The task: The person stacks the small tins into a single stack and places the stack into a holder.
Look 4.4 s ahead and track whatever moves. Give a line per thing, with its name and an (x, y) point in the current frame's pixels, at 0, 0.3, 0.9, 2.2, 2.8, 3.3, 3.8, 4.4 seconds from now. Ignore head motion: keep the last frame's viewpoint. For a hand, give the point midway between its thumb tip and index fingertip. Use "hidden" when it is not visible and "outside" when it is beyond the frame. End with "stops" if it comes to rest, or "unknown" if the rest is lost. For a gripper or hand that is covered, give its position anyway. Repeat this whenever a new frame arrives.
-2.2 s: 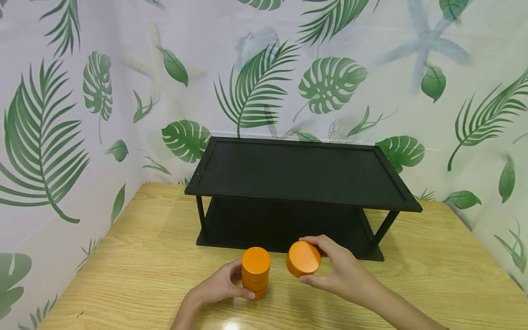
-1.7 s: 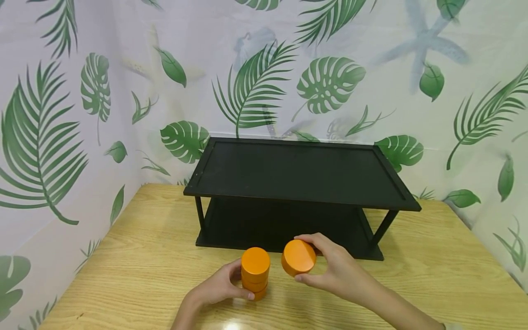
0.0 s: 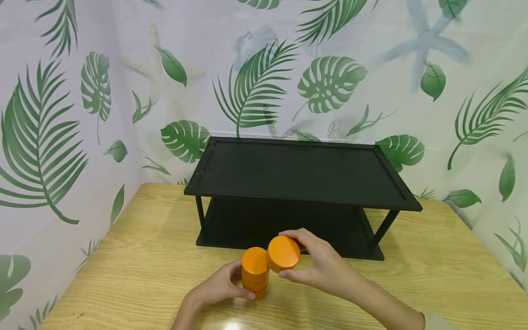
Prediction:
round orange tin: (284, 254) (283, 253) (279, 252) hidden (267, 252) (264, 251) (261, 253) (259, 253)

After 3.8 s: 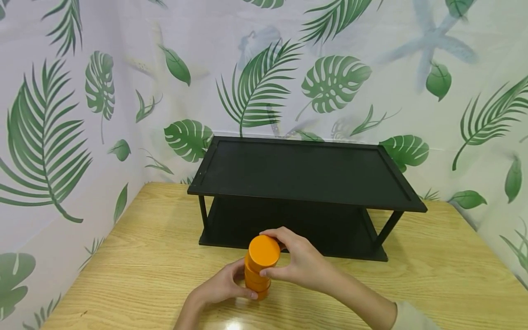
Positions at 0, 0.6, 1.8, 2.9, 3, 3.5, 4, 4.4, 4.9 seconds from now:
round orange tin: (264, 253) (262, 253) (261, 253) (259, 253) (259, 253) (258, 255) (262, 251) (266, 250) (274, 247)
stack of three orange tins: (257, 279) (257, 280) (258, 281) (257, 283) (257, 283) (256, 284) (259, 282) (262, 282) (269, 279)
left hand: (270, 267) (270, 267) (270, 266) (270, 267) (270, 268) (269, 271) (272, 270) (276, 269) (281, 266)
right hand: (268, 247) (266, 247) (266, 244) (268, 249) (268, 249) (268, 251) (272, 248) (275, 247) (283, 244)

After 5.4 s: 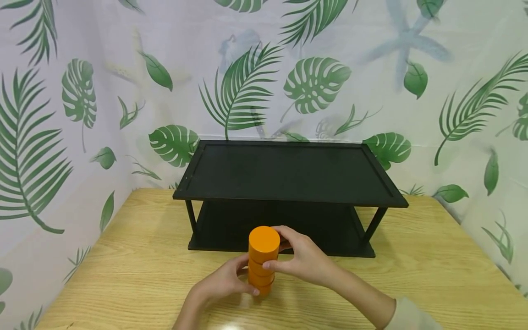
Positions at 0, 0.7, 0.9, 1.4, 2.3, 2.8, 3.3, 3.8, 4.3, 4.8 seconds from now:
round orange tin: (264, 244) (271, 239) (273, 238) (277, 234) (281, 228) (282, 225) (285, 222) (288, 217) (290, 212) (293, 207)
stack of three orange tins: (261, 275) (266, 271) (268, 271) (270, 267) (273, 261) (276, 258) (278, 255) (280, 251) (281, 246) (283, 242)
left hand: (272, 263) (277, 259) (278, 258) (281, 256) (283, 250) (284, 249) (287, 247) (288, 243) (290, 238) (292, 235)
right hand: (272, 241) (278, 237) (279, 236) (283, 232) (287, 227) (288, 225) (291, 222) (294, 219) (295, 214) (298, 209)

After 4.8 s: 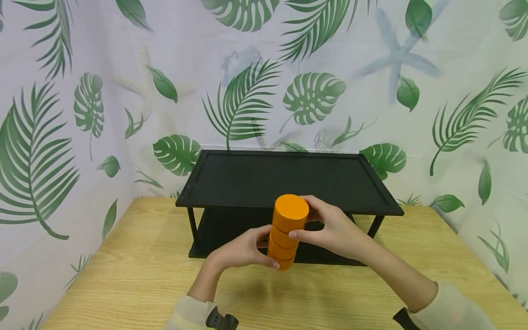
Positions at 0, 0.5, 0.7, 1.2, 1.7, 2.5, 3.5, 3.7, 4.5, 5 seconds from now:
round orange tin: (291, 213) (293, 209) (295, 208) (295, 205) (296, 200) (296, 194) (297, 187) (298, 189) (297, 186) (298, 179)
stack of three orange tins: (282, 248) (285, 246) (286, 245) (287, 242) (287, 237) (286, 232) (288, 226) (288, 227) (288, 224) (289, 217)
left hand: (291, 241) (293, 238) (293, 238) (294, 236) (294, 232) (293, 227) (295, 223) (296, 224) (294, 221) (296, 216)
right hand: (296, 215) (300, 212) (301, 210) (301, 207) (302, 202) (302, 197) (303, 192) (304, 193) (303, 191) (305, 184)

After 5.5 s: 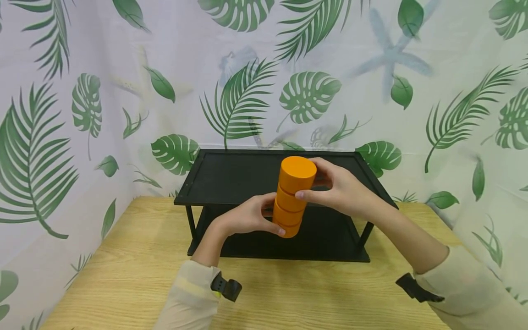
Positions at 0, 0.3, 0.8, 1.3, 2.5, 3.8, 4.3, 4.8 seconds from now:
round orange tin: (297, 174) (298, 172) (298, 168) (298, 162) (298, 150) (296, 142) stops
stack of three orange tins: (288, 214) (288, 212) (289, 208) (288, 202) (289, 192) (289, 183) (290, 180) (290, 178)
left hand: (295, 212) (295, 211) (295, 208) (295, 203) (295, 195) (295, 187) (295, 184) (296, 182)
right hand: (303, 180) (304, 178) (304, 174) (304, 168) (303, 158) (302, 149) stops

